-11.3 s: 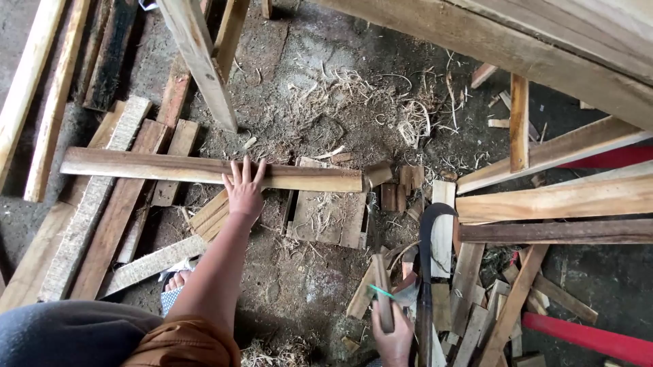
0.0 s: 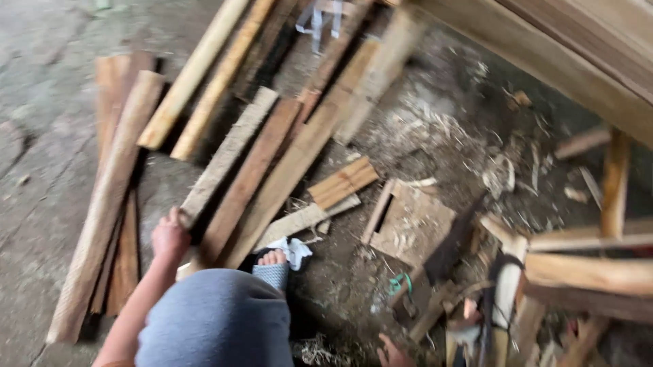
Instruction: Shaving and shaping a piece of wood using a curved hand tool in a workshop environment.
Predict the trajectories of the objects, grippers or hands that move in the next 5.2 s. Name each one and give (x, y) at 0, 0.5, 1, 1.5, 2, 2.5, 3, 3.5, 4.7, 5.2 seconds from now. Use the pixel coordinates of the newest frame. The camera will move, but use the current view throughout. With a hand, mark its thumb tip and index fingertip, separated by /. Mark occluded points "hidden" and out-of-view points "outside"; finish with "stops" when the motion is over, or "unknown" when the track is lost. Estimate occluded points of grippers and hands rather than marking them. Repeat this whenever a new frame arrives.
rough greyish wooden slat: (227, 158) (263, 174) (330, 202) (419, 266) (359, 250) (432, 283) (460, 312) (458, 340) (441, 274) (434, 280)
piece of sandpaper: (464, 334) (464, 334) (464, 334) (464, 334) (464, 334) (459, 315) (442, 294) (468, 326) (456, 269) (446, 265)
right hand: (378, 348)/(378, 334) (412, 343)/(408, 341) (445, 347)/(430, 357) (447, 339)/(437, 341) (434, 332)/(453, 327) (454, 331)/(460, 329) (454, 333)/(460, 326) (465, 358)/(478, 315) (450, 295)/(438, 301) (444, 291)/(431, 300)

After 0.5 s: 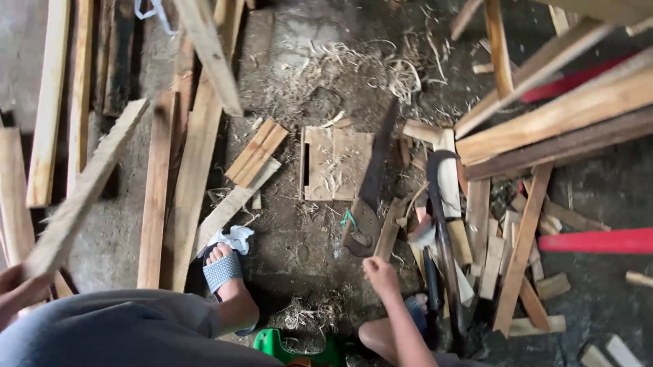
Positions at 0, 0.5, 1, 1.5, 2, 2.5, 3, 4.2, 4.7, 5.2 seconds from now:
rough greyish wooden slat: (152, 180) (195, 175) (318, 195) (267, 207) (305, 203) (334, 217) (328, 240) (328, 192) (321, 201) (324, 215)
piece of sandpaper: (421, 232) (421, 232) (421, 232) (421, 232) (409, 223) (327, 210) (344, 225) (371, 184) (360, 184) (364, 198)
right hand: (368, 265)/(366, 264) (397, 255)/(391, 269) (402, 247)/(396, 252) (392, 247)/(406, 235) (406, 238)/(412, 233) (346, 238)/(349, 229) (343, 253)/(333, 211) (371, 208)/(365, 219) (361, 207)/(356, 220) (354, 211)/(371, 186)

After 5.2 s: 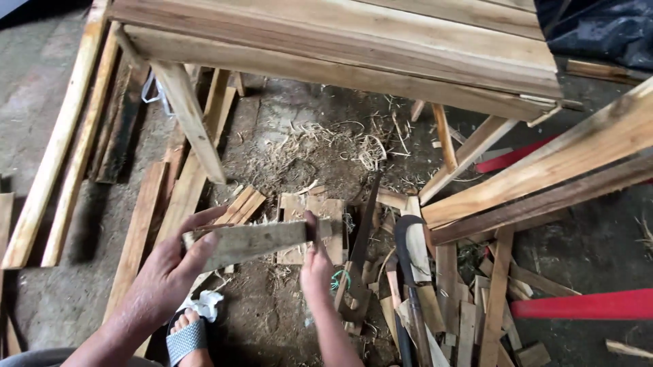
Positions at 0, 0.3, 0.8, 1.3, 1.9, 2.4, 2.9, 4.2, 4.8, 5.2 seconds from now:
rough greyish wooden slat: (260, 239) (257, 237) (265, 233) (267, 238) (256, 250) (265, 241) (258, 242) (269, 243) (265, 243) (275, 241)
piece of sandpaper: (310, 228) (288, 231) (305, 228) (328, 227) (325, 228) (337, 231) (279, 240) (262, 240) (247, 249) (283, 235)
left hand: (210, 239)/(224, 213) (205, 230)/(217, 209) (214, 225)/(223, 200) (227, 268)/(237, 206) (204, 279)/(226, 249) (212, 270)/(225, 220) (190, 242)/(195, 233) (210, 241)/(225, 209) (226, 245)/(231, 199) (223, 242)/(232, 196)
right hand: (302, 241)/(307, 214) (291, 251)/(294, 222) (304, 248)/(308, 217) (321, 235)/(319, 215) (318, 242)/(318, 216) (334, 240)/(334, 226) (281, 259)/(275, 222) (271, 267)/(265, 242) (257, 275)/(244, 253) (285, 250)/(274, 226)

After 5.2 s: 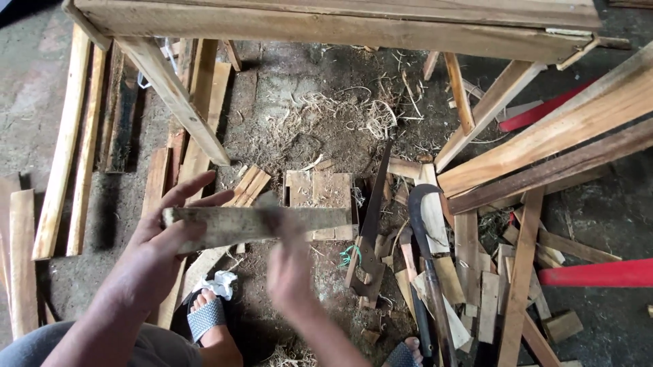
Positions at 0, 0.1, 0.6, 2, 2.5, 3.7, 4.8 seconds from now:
rough greyish wooden slat: (260, 222) (259, 223) (251, 219) (263, 221) (256, 217) (248, 228) (248, 223)
piece of sandpaper: (270, 216) (239, 231) (278, 211) (264, 217) (262, 215) (271, 212) (269, 206)
left hand: (199, 226)/(213, 177) (200, 225)/(212, 177) (191, 217)/(200, 176) (199, 223)/(200, 171) (188, 215)/(190, 170) (219, 250)/(224, 221) (204, 245)/(202, 217)
right hand: (272, 231)/(259, 207) (251, 254)/(240, 237) (285, 228)/(279, 208) (269, 248)/(260, 227) (264, 243)/(264, 228) (279, 245)/(283, 211) (281, 226)/(266, 196)

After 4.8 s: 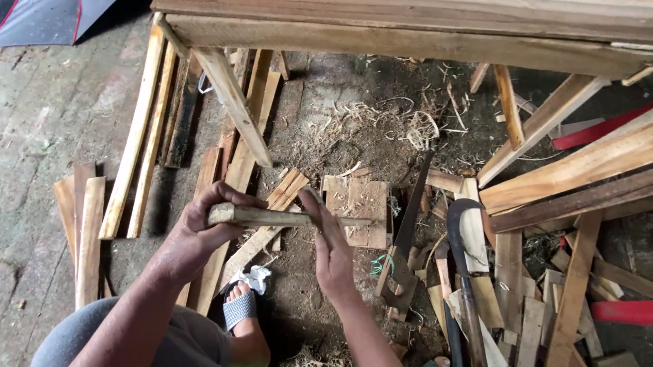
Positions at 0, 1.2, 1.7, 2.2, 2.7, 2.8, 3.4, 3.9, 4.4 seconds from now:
piece of sandpaper: (310, 204) (364, 214) (358, 223) (365, 214) (363, 218) (364, 216) (341, 210) (346, 216) (348, 212)
left hand: (251, 234)/(251, 209) (237, 198)/(237, 185) (219, 199)/(228, 193) (262, 235)/(242, 212) (252, 226)/(247, 194) (255, 228)/(250, 196) (253, 224)/(247, 195) (245, 227)/(255, 190) (231, 212)/(248, 184)
right hand: (321, 224)/(308, 195) (366, 218)/(360, 206) (352, 237)/(345, 239) (365, 224)/(363, 211) (359, 227)/(356, 206) (358, 225)/(358, 203) (345, 219)/(334, 195) (346, 217)/(337, 191) (339, 216)/(341, 192)

